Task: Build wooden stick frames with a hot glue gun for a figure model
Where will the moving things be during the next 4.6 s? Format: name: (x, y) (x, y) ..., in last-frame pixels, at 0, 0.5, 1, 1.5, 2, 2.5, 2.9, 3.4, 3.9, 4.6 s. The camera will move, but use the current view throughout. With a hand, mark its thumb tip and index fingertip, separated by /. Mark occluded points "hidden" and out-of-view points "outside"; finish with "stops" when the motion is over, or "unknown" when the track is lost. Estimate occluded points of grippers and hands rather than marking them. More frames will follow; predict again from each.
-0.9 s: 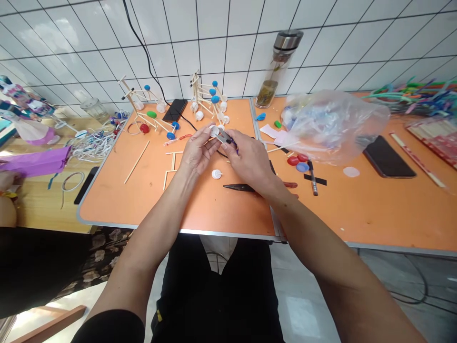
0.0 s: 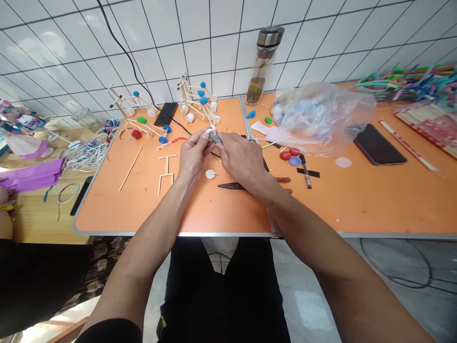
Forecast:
left hand: (209, 130)/(210, 128) (212, 132)/(211, 128) (211, 133)/(210, 127) (213, 134)/(212, 130) (212, 132)/(211, 133) stops
right hand: (221, 145)/(219, 141) (222, 145)/(219, 142) (213, 140)/(213, 148) (212, 140)/(216, 149) (220, 145)/(219, 143) (212, 141)/(215, 148) (215, 145)/(216, 150) (218, 145)/(216, 146) (210, 141)/(216, 148) (212, 142)/(218, 147)

